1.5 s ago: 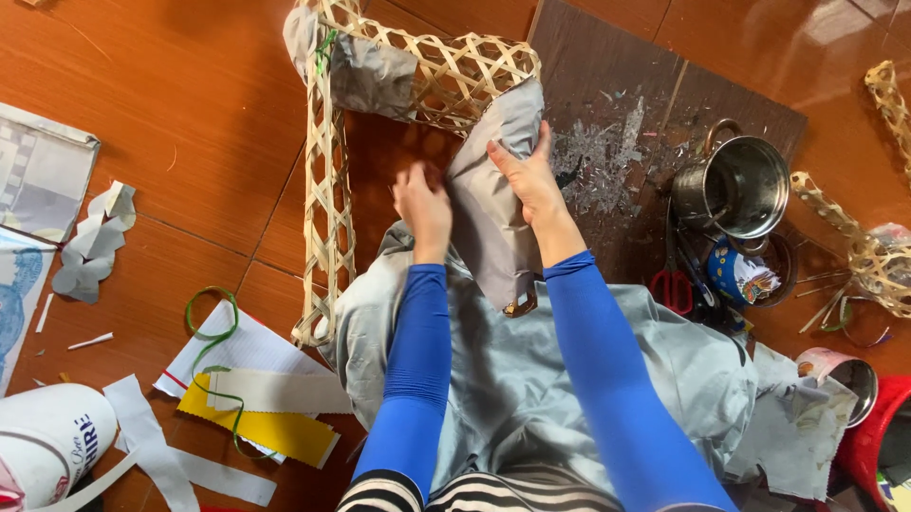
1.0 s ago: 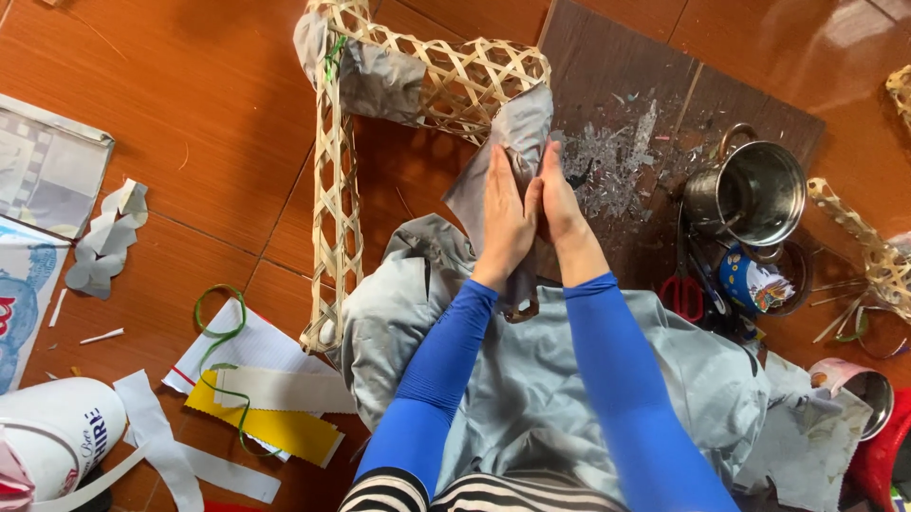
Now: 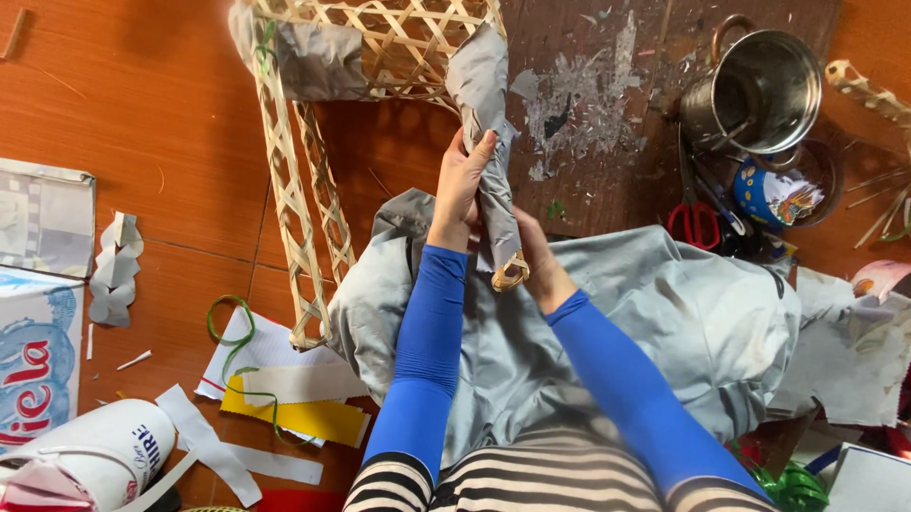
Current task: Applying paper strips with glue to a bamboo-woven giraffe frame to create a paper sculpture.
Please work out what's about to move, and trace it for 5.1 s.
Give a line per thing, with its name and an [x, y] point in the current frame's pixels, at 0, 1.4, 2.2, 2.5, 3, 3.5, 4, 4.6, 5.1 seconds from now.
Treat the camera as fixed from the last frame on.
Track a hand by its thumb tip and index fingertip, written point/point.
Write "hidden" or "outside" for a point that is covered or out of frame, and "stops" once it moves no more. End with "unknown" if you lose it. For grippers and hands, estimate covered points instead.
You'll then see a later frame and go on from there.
woven bamboo giraffe frame: [384, 50] [386, 57] [386, 54] [383, 55] [378, 57] [380, 53] outside stops
crumpled grey paper wrap: [484, 135] [483, 128] [481, 126] [483, 126] [464, 100] [473, 124] outside stops
left hand: [490, 134]/[487, 117] [483, 141]/[485, 128] [472, 136]/[491, 131] [465, 138]/[489, 132] [451, 133]/[478, 121] [482, 140]/[449, 106] [384, 167]/[394, 162] [534, 276]/[533, 276] [414, 284]/[415, 272]
right hand: [507, 200]/[478, 203] [521, 143]/[522, 139] [491, 126]/[488, 124] [511, 96]/[508, 77] [477, 86]/[476, 36] [515, 266]/[506, 240] [476, 226]/[505, 161] [637, 289]/[632, 280] [589, 280]/[588, 259]

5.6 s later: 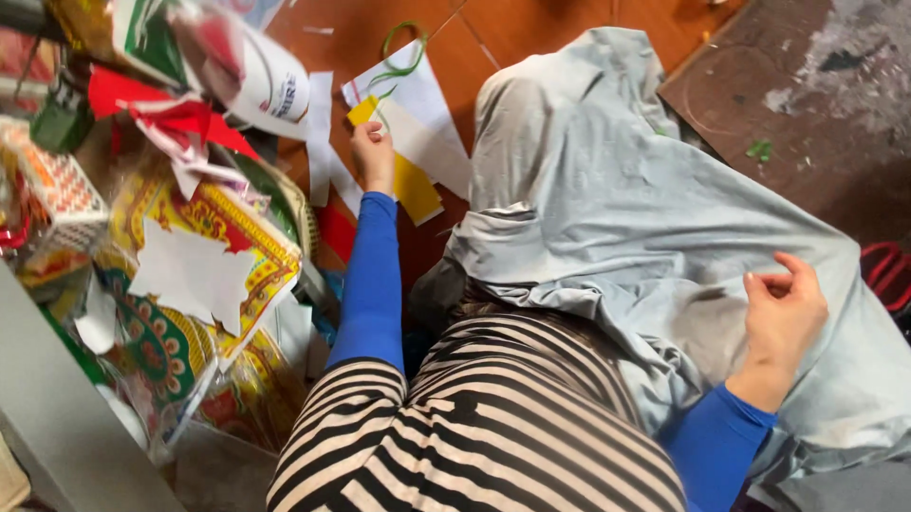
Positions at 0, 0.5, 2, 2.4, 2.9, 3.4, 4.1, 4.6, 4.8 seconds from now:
grey checker-patterned paper sheet: hidden hidden hidden hidden hidden hidden [402, 98] [436, 173] [434, 164]
left hand: [383, 125]/[379, 125] [403, 137]/[363, 113] [376, 89]/[381, 92] [386, 32]/[387, 31] unknown
right hand: [747, 277]/[766, 258] [770, 296]/[788, 282] [652, 287]/[655, 275] [472, 202]/[480, 206] [490, 184]/[492, 190] [498, 177]/[501, 184] [520, 181]/[521, 164] [543, 223]/[544, 208] [544, 219]/[546, 210]

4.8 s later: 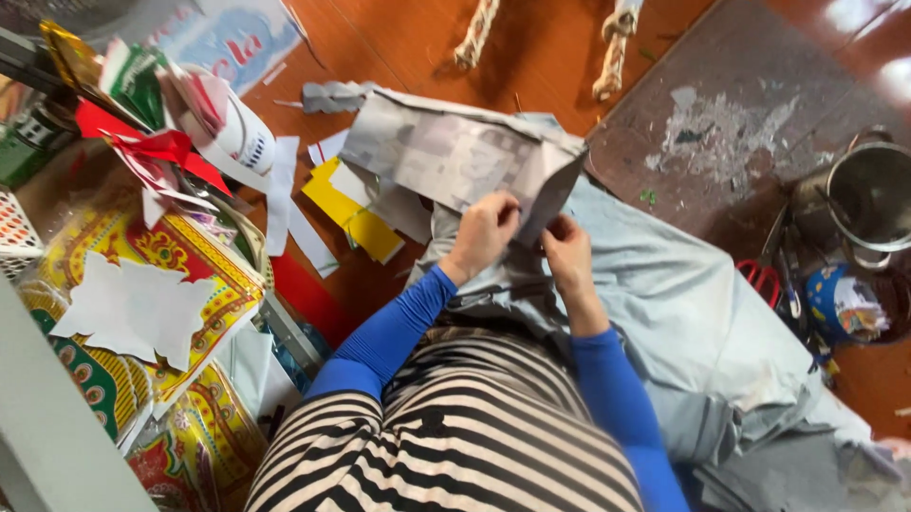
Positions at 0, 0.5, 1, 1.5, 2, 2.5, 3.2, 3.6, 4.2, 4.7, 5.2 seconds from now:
grey checker-patterned paper sheet: [463, 159] [478, 157] [442, 138] [367, 188] [367, 210] [348, 222] stops
grey leaf-print paper sheet: hidden [562, 191] [528, 183] [532, 180] [548, 182] [557, 199] [543, 214] [569, 229] [607, 262] [636, 275] [680, 282]
torn grey paper piece with round print: hidden hidden hidden hidden hidden hidden hidden hidden hidden [564, 227] [505, 219]
left hand: [517, 215]/[518, 206] [542, 225]/[536, 210] [386, 138]/[379, 101] [321, 124]/[317, 119] [377, 131]/[381, 124] [542, 142]/[542, 137] [562, 185]/[562, 177] [585, 207]/[588, 196] [585, 196]/[590, 179] [549, 201]/[553, 187] [511, 179]/[527, 164]
right hand: [539, 228]/[539, 221] [539, 229]/[579, 191] [546, 232]/[558, 203] [601, 230]/[600, 217] [662, 254]/[659, 238] [658, 263]/[690, 239] [583, 187]/[587, 189] [605, 193]/[596, 200] [608, 198]/[607, 199] [632, 213]/[631, 209] [763, 204]/[772, 200]

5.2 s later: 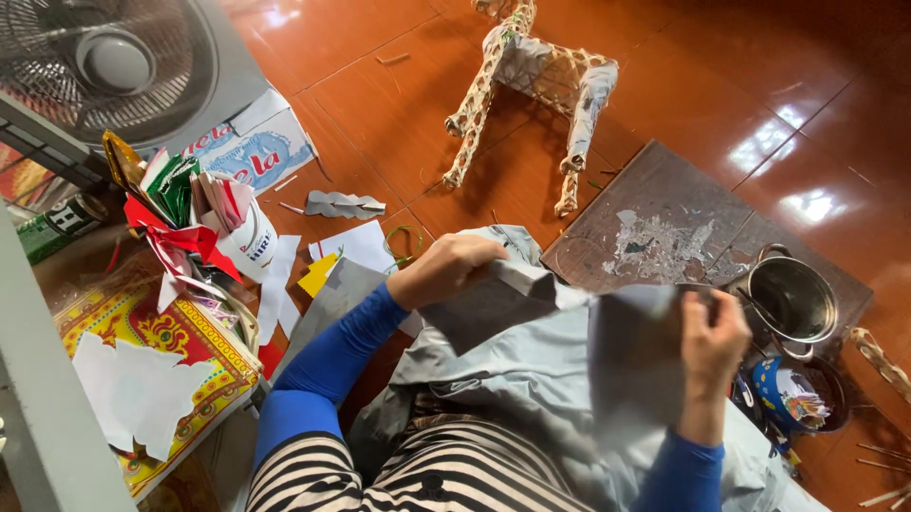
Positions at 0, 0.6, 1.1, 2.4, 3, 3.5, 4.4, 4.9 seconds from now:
grey leaf-print paper sheet: [636, 363] [610, 349] [582, 308] [591, 314] [599, 297] [596, 311] [586, 353] [591, 351]
torn grey paper piece with round print: [487, 306] [529, 244] hidden hidden hidden hidden [589, 282] [608, 276]
left hand: [490, 272]/[504, 260] [480, 204]/[484, 211] [521, 258]/[542, 263] [548, 307]/[549, 272] [538, 291]/[539, 259] [538, 308]/[540, 302] [535, 339]/[555, 316] [531, 327]/[540, 322]
right hand: [690, 294]/[696, 291] [690, 325]/[674, 318] [679, 277]/[668, 277] [683, 284]/[676, 291] [668, 297]/[678, 287] [673, 307]/[682, 295] [665, 315]/[665, 303] [669, 313]/[670, 306]

